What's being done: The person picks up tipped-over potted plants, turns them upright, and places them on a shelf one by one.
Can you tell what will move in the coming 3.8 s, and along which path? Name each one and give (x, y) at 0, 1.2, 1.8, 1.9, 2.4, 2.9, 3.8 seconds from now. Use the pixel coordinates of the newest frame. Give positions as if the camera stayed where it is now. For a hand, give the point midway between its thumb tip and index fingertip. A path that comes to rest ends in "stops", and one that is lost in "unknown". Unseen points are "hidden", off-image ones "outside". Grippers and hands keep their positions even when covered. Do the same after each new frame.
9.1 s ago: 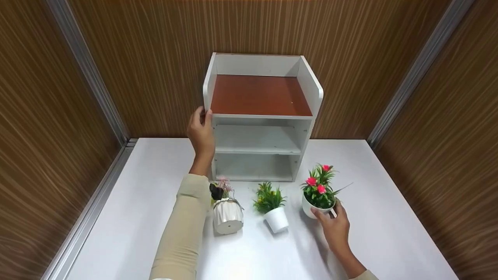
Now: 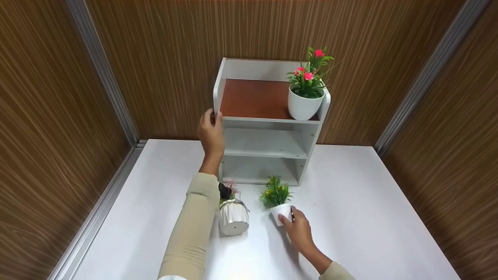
small white pot with yellow flowers: hidden (281, 213) (290, 214) (292, 214) (293, 212) stops

